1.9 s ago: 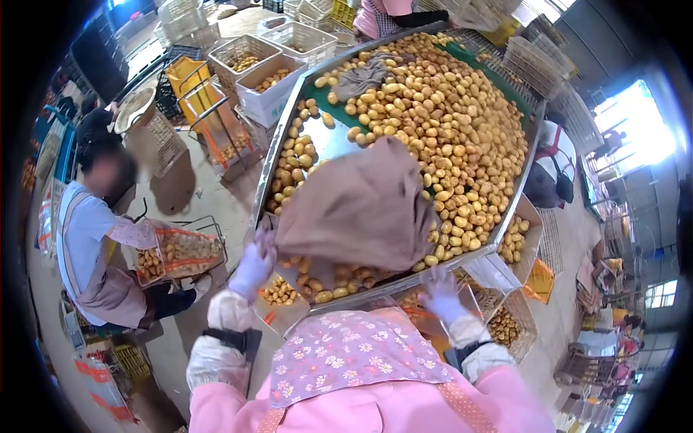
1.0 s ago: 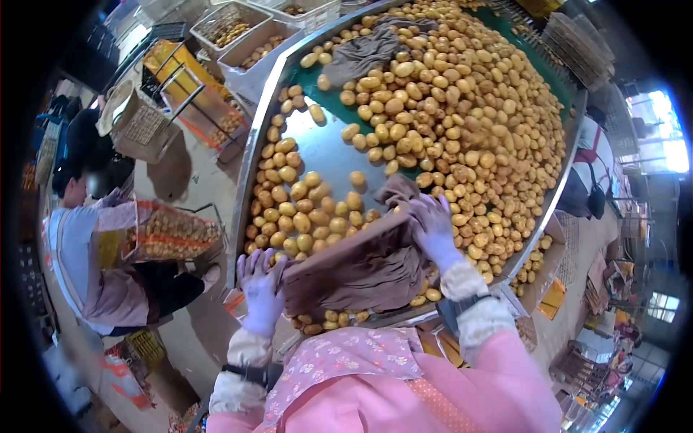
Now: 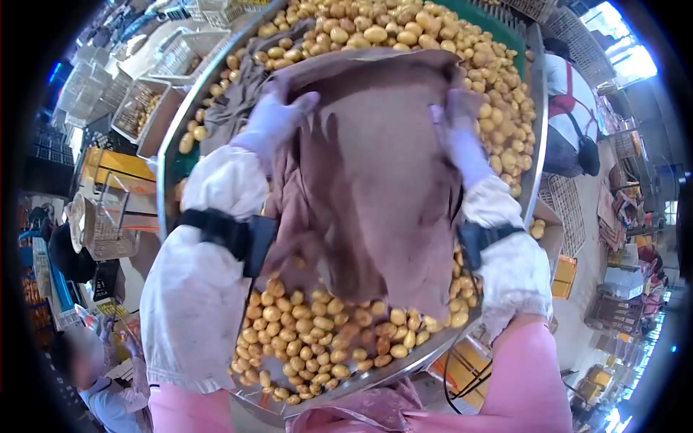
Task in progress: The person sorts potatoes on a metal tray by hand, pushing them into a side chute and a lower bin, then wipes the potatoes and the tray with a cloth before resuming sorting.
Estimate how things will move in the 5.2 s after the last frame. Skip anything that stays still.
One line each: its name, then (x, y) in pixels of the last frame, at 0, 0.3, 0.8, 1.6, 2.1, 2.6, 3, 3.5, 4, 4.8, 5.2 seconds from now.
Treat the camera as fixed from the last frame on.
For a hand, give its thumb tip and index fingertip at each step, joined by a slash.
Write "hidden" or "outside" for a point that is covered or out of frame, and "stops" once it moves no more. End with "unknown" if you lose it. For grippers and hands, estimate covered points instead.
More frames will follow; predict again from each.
brown cloth: (366, 179) (374, 160) (351, 191) (299, 286) (298, 344) (293, 298) (292, 294) (305, 315) (304, 333) (227, 247) (254, 270)
pile of yellow potatoes: (401, 38) (468, 103) (427, 168) (292, 400) (292, 400) (274, 239) (280, 230) (297, 274) (284, 266) (234, 163) (235, 182)
left hand: (310, 101)/(291, 80) (343, 80)/(324, 74) (333, 187)/(329, 170) (188, 334)/(177, 333) (261, 408)/(259, 396) (268, 292)/(260, 273) (291, 325)/(281, 303) (294, 334)/(284, 328) (305, 362)/(299, 359) (201, 237)/(191, 226) (253, 295)/(247, 272)
right hand: (432, 116)/(448, 91) (393, 100)/(404, 74) (354, 207)/(360, 181) (390, 330)/(375, 304) (363, 401)/(365, 384) (296, 264)/(286, 248) (304, 327)/(294, 306) (308, 331)/(302, 317) (311, 336)/(311, 328) (213, 205)/(207, 187) (254, 248)/(235, 232)

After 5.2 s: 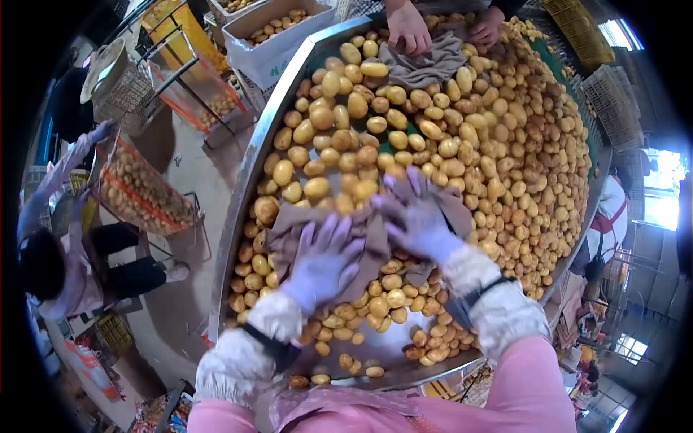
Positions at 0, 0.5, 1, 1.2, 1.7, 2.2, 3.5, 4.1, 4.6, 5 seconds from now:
brown cloth: (368, 236) (385, 244) (390, 256) (396, 278) (357, 326) (295, 294) (373, 294) (344, 380) (359, 377) (351, 360)
pile of yellow potatoes: (455, 152) (472, 182) (482, 208) (498, 227) (481, 210) (423, 190) (443, 194) (467, 264) (461, 292) (461, 292)
left hand: (353, 263)/(357, 235) (371, 252)/(372, 231) (377, 289)/(371, 273) (378, 311)/(372, 291) (336, 367)/(328, 356) (272, 324)/(263, 305) (337, 323)/(345, 304) (312, 390)/(331, 386) (325, 396)/(344, 390) (320, 377)/(330, 366)
right hand: (386, 214)/(376, 186) (405, 246)/(396, 227) (405, 267)/(398, 252) (425, 287)/(430, 267) (389, 359)/(390, 347) (318, 258)/(309, 235) (387, 305)/(377, 284) (375, 388)/(368, 377) (404, 394)/(403, 384) (370, 370)/(367, 355)

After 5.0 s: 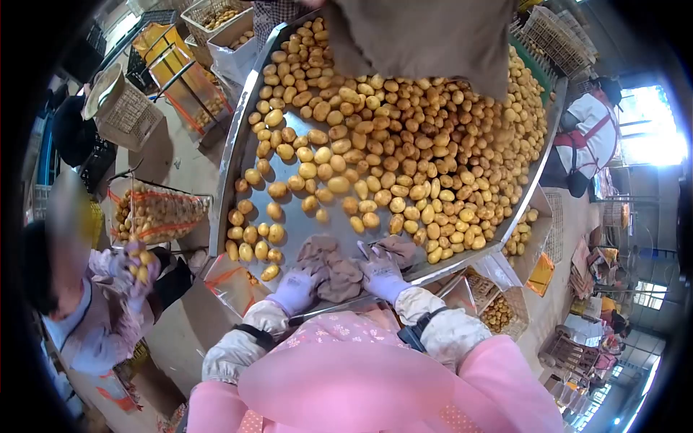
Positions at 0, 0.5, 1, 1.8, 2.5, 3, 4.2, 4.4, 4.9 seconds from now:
brown cloth: (344, 268) (349, 142) (351, 143) (347, 248) (452, 145) (420, 179) (406, 184) (443, 173) (421, 225)
pile of yellow potatoes: (406, 146) (399, 105) (414, 110) (468, 124) (481, 89) (475, 101) (458, 124) (389, 130) (389, 130)
left hand: (315, 287)/(324, 274) (327, 144)/(329, 134) (329, 154)/(328, 143) (319, 270)/(326, 246) (430, 199)/(438, 177) (388, 232)/(378, 212) (358, 252)/(354, 243) (404, 238)/(402, 230) (369, 271)/(372, 262)
right hand: (363, 273)/(357, 258) (363, 157)/(366, 144) (363, 150)/(366, 140) (385, 247)/(385, 238) (463, 137)/(478, 120) (400, 175)/(404, 155) (403, 157)/(400, 143) (471, 153)/(474, 144) (439, 235)/(445, 223)

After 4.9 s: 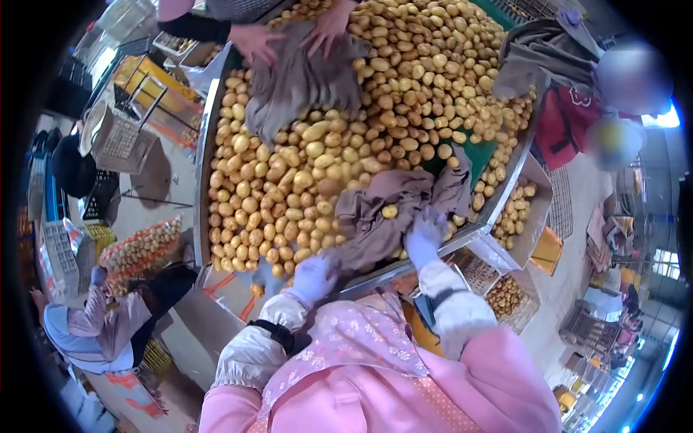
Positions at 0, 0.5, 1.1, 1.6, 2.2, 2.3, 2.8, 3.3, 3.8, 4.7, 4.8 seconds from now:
brown cloth: (390, 216) (351, 222) (221, 258) (134, 126) (223, 115) stops
pile of yellow potatoes: (368, 124) (368, 124) (368, 124) (368, 124) (368, 124) (368, 124) (368, 124) (319, 174) (319, 160) stops
left hand: (337, 269)/(339, 259) (281, 264)/(277, 258) (239, 257)/(212, 232) (138, 140)/(131, 127) (217, 133)/(225, 126) (214, 151)/(218, 144) (258, 251)/(256, 235) (290, 306)/(295, 291) (235, 244)/(226, 227) (243, 268)/(241, 251) (244, 234)/(240, 217)
right hand: (417, 223)/(422, 210) (403, 234)/(407, 229) (247, 204)/(245, 186) (279, 175)/(274, 168) (379, 221)/(374, 218) (386, 219)/(373, 221) (422, 300)/(426, 292) (311, 242)/(313, 222) (278, 227)/(276, 201) (314, 218)/(327, 185) (292, 223)/(299, 191)

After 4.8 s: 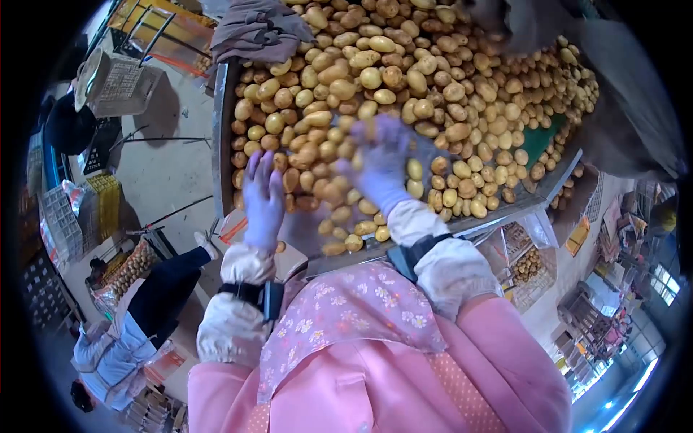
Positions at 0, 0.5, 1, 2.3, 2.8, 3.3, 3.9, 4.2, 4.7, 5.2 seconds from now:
pile of yellow potatoes: (395, 97) (387, 110) (392, 105) (401, 116) (399, 116) (394, 105) (393, 107) (395, 101) (392, 114) (402, 108)
left hand: (284, 180)/(278, 158) (325, 259)/(338, 244) (342, 165)/(355, 144) (302, 230)/(307, 228) (353, 260)/(363, 243) (316, 232)/(321, 219) (353, 255)/(366, 231) (286, 239)/(289, 220) (316, 238)/(326, 215) (320, 203)/(329, 177)
right hand: (345, 166)/(361, 128) (369, 234)/(370, 207) (396, 182)/(392, 155) (480, 271)/(490, 264) (455, 234)/(452, 228) (398, 198)/(400, 186) (389, 208)/(398, 182) (370, 201)/(366, 167) (405, 216)/(402, 190) (368, 174)/(359, 154)

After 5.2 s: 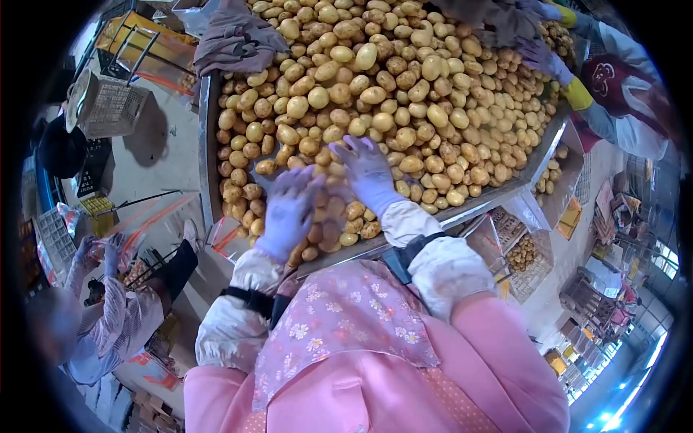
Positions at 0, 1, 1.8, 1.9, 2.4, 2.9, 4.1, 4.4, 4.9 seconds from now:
pile of yellow potatoes: (379, 108) (373, 109) (391, 99) (393, 102) (388, 112) (384, 108) (386, 106) (381, 101) (378, 105)
left hand: (302, 201)/(308, 175) (339, 243)/(352, 222) (274, 147)/(278, 135) (274, 150)/(277, 137) (310, 195)/(306, 180) (266, 189)/(265, 182) (317, 252)/(327, 231) (320, 258)/(328, 241) (240, 162)/(241, 148)
right hand: (347, 170)/(336, 151) (388, 212)/(393, 190) (315, 173)/(318, 150) (335, 189)/(340, 161) (386, 218)/(394, 197) (366, 177)/(364, 166) (380, 226)/(379, 206) (386, 207)/(384, 192) (327, 208)/(321, 198)

